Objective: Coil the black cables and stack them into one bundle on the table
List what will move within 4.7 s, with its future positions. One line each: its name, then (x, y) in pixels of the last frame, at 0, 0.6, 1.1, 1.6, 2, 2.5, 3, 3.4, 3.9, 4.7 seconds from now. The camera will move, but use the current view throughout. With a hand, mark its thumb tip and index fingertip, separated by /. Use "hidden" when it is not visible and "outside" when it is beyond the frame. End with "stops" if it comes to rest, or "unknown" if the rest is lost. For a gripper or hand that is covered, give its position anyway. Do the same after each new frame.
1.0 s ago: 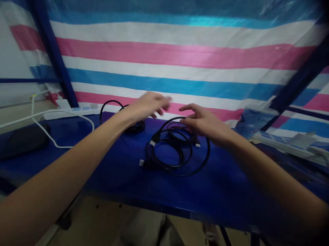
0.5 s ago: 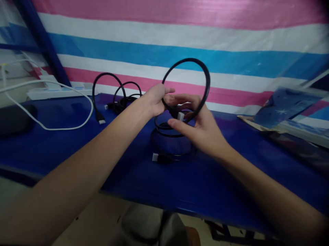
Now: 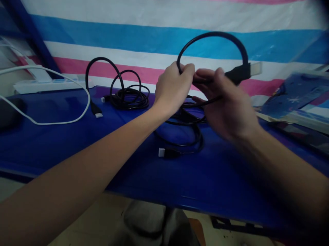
thick black HDMI cable: (198, 96) (213, 115) (213, 116) (209, 116) (236, 87) (222, 96) (223, 103) (212, 100) (220, 108) (232, 91)
right hand: (213, 70)/(199, 74) (239, 58)/(226, 82) (205, 92)/(210, 102) (210, 101)/(217, 102) (258, 70)/(262, 59) unknown

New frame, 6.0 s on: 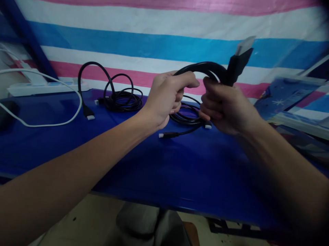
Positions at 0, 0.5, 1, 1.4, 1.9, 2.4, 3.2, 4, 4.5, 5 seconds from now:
thick black HDMI cable: (200, 89) (253, 60) (198, 84) (189, 109) (191, 111) (194, 110) (192, 107) (191, 112) stops
left hand: (201, 81)/(182, 90) (184, 97)/(187, 80) unknown
right hand: (200, 80)/(214, 97) (246, 69)/(262, 88) (204, 93)/(206, 92) (199, 107)/(199, 105) (197, 109)/(197, 107) (198, 109)/(203, 110) (205, 108)/(199, 103) (206, 107)/(207, 106) (200, 104)/(207, 100) (200, 93)/(198, 97)

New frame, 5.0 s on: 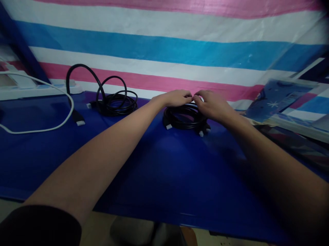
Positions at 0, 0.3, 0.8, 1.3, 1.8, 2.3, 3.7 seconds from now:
thick black HDMI cable: (100, 90) (100, 90) (100, 90) (119, 91) (145, 92) (161, 116) (167, 110)
left hand: (192, 100)/(192, 101) (191, 72)/(192, 77) (93, 82)/(96, 63) unknown
right hand: (195, 96)/(193, 100) (198, 82)/(194, 85) (180, 91)/(175, 87) (147, 98)/(144, 93) (168, 83)/(162, 81) (175, 97)/(171, 83) (181, 86)/(177, 79)

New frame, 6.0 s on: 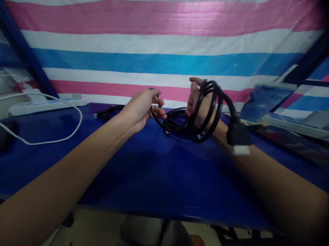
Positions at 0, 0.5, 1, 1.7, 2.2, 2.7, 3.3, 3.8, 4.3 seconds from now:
thick black HDMI cable: (203, 113) (166, 129) (209, 137) (198, 137) (209, 133) (201, 126) (192, 124) (191, 124) (185, 111)
left hand: (162, 92)/(162, 94) (198, 112)/(182, 106) (207, 130)/(218, 120) (200, 130)/(194, 127) (207, 128)/(195, 129) (195, 122)/(181, 132) (183, 117)/(177, 126) (190, 122)/(178, 128) (181, 113)/(179, 107)

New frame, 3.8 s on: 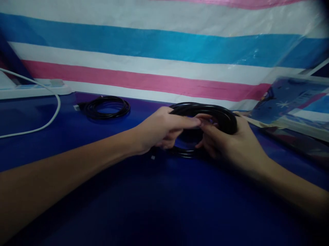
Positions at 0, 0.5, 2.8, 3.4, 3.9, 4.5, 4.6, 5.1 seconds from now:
thick black HDMI cable: (200, 124) (188, 107) (188, 118) (188, 116) stops
thin black cable: (106, 108) (106, 108) (106, 108) (106, 108) (110, 107) (107, 93) (109, 94) (122, 122)
left hand: (201, 123)/(183, 131) (184, 109)/(181, 100) (195, 128)/(190, 127) (188, 103)/(180, 112) (123, 115)/(117, 111) (103, 62)/(101, 73) (103, 54)/(101, 64) (117, 107)/(117, 103)
right hand: (193, 121)/(195, 127) (200, 103)/(197, 105) unknown

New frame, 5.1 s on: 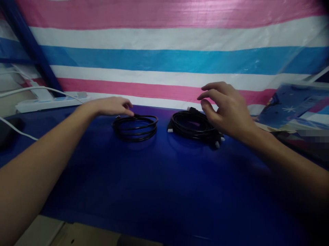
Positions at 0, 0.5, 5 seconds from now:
thin black cable: (135, 127) (137, 127) (157, 122)
left hand: (134, 114)/(133, 111) (141, 114)/(128, 114) (159, 122)/(162, 124)
right hand: (203, 102)/(193, 102) (195, 109)/(189, 112) (158, 96)/(158, 90)

